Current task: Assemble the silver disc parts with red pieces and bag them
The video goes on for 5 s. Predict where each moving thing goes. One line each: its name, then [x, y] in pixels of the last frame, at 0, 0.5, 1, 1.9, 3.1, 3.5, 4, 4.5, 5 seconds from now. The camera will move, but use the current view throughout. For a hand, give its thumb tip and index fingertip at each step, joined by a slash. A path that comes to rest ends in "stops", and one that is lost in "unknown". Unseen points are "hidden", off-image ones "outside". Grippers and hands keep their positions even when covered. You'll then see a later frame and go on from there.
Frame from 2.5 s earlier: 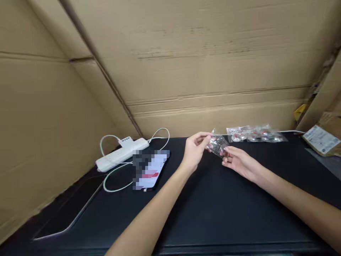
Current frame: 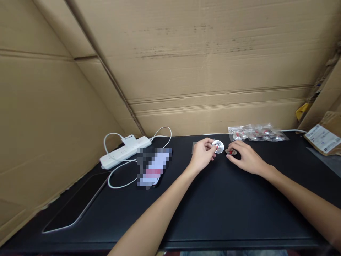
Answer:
silver metal disc: [218, 146] [220, 151] [217, 151] [214, 142] [223, 146] [225, 148] stops
small red plastic piece: [217, 148] hidden hidden [225, 150] [229, 147] [229, 145] [229, 148] stops
left hand: [217, 146]/[217, 145] [225, 153]/[227, 152] [215, 150]/[218, 150] [219, 142]/[215, 147] [223, 143]/[227, 137] [227, 145]/[230, 143] [226, 146]/[228, 140] [227, 147]/[230, 141] [226, 145]/[229, 141]
right hand: [228, 155]/[227, 153] [227, 155]/[223, 156] [229, 150]/[234, 159] [227, 150]/[227, 154] [228, 149]/[225, 147] [231, 146]/[228, 147] [229, 149]/[225, 149] stops

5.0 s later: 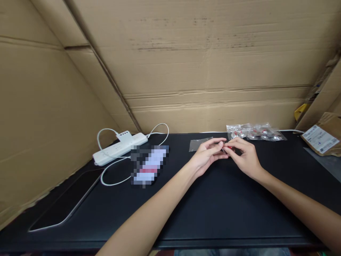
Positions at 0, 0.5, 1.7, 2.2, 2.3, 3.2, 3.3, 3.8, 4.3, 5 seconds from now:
left hand: [224, 143]/[227, 140] [225, 145]/[227, 140] [227, 147]/[230, 143] [228, 148]/[230, 143] [229, 148]/[231, 143] [225, 143]/[229, 141] [224, 142]/[229, 140] [223, 143]/[228, 140] [225, 144]/[230, 142] [224, 146]/[226, 142]

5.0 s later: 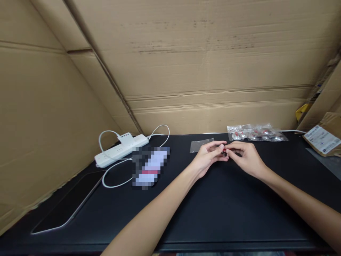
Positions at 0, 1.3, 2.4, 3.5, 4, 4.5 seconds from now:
silver metal disc: [224, 149] [224, 149] [223, 148] [224, 151] [225, 150] [217, 156]
left hand: [225, 146]/[227, 143] [224, 144]/[226, 141] [223, 143]/[226, 142] [227, 148]/[228, 145] [224, 144]/[226, 142] [219, 151]/[222, 153]

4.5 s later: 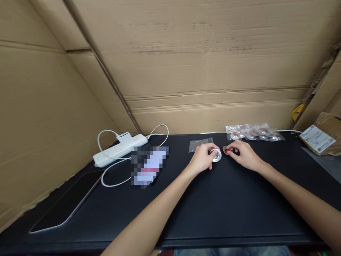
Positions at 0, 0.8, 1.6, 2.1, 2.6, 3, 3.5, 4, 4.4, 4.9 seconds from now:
silver metal disc: [226, 150] [223, 147] [216, 142] [220, 143] [221, 146] [222, 146] [223, 147] stops
small red plastic piece: [227, 151] [222, 147] [229, 140] [224, 144] [225, 144] [229, 146] stops
left hand: [218, 151]/[220, 152] [232, 154]/[229, 138] [217, 139]/[219, 136] [220, 141]/[225, 141] [223, 144]/[228, 144] [224, 145]/[230, 146] [225, 147]/[232, 148] [225, 145]/[231, 142] [225, 145]/[228, 141] [229, 147]/[230, 141]
right hand: [229, 152]/[226, 152] [225, 146]/[225, 147] [230, 140]/[232, 143] [226, 146]/[224, 142] [228, 145]/[223, 144] [227, 147]/[223, 148] stops

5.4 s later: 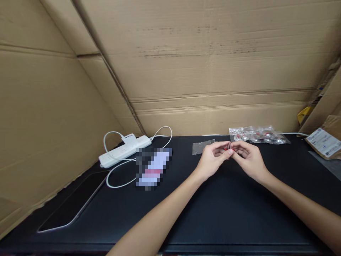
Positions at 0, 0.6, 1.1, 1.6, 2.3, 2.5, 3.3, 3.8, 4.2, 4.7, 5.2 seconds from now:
silver metal disc: [220, 161] [220, 161] [220, 161] [220, 161] [220, 161] [220, 161] [220, 161] [220, 158] [222, 148] [222, 148] [226, 151]
silver metal disc: [229, 148] [229, 148] [229, 148] [229, 148] [230, 149] [229, 147] [235, 145] [230, 145] [229, 145] [229, 145] [227, 148]
small red plastic piece: [218, 159] [218, 159] [218, 159] [218, 159] [218, 159] [218, 159] [218, 159] [219, 157] [222, 148] [222, 149] hidden
small red plastic piece: [232, 148] [230, 146] [227, 148] [225, 150] [228, 149] [230, 148] [238, 141] [234, 144] [234, 146] [233, 148] [230, 152]
left hand: [235, 151]/[232, 143] [234, 150]/[233, 146] [235, 151]/[233, 144] [234, 153]/[232, 142] [230, 148]/[227, 147] [229, 147]/[227, 149] [217, 144]/[218, 149] [216, 157]/[217, 157] [224, 148]/[225, 145] [225, 146]/[224, 145] [231, 149]/[232, 147]
right hand: [228, 152]/[229, 150] [230, 150]/[228, 149] [232, 151]/[228, 155] [232, 152]/[229, 156] [232, 146]/[231, 145] [231, 148]/[228, 144] [237, 141]/[234, 138] [234, 145]/[233, 140] [234, 145]/[232, 141] [234, 146]/[231, 141] [229, 147]/[229, 144]

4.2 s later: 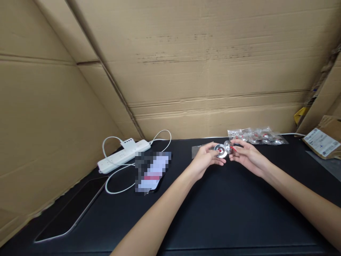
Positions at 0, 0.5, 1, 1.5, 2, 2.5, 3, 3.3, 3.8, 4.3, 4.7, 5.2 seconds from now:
silver metal disc: [221, 151] [220, 151] [224, 153] [221, 152] [226, 151] [226, 151] [227, 154] [227, 153] [226, 154] [221, 152] [227, 154] [226, 155]
small red plastic piece: [221, 151] [221, 151] hidden hidden hidden hidden [227, 156] [227, 155] [223, 156] [219, 154] [220, 156] [222, 159]
small red plastic piece: [232, 148] [232, 150] [229, 154] [227, 151] [232, 152] [231, 154] [231, 156] [232, 156] [231, 156] hidden hidden hidden
left hand: [223, 150]/[223, 148] [224, 148]/[223, 147] [230, 151]/[231, 149] [227, 148]/[228, 147] [226, 147]/[231, 147] [226, 147]/[229, 149] [227, 149]/[231, 152] [228, 150]/[230, 153] [227, 149]/[229, 151] [222, 144]/[223, 148] [226, 148]/[225, 152] [226, 149]/[226, 153]
right hand: [232, 147]/[231, 143] [233, 148]/[230, 143] [228, 149]/[228, 146] [225, 159]/[223, 144] [228, 156]/[228, 144] [225, 160]/[226, 145] [225, 162]/[225, 146] [226, 161]/[224, 147] [226, 161]/[223, 146] [227, 157]/[223, 151] [227, 156]/[222, 151] [228, 156]/[223, 155]

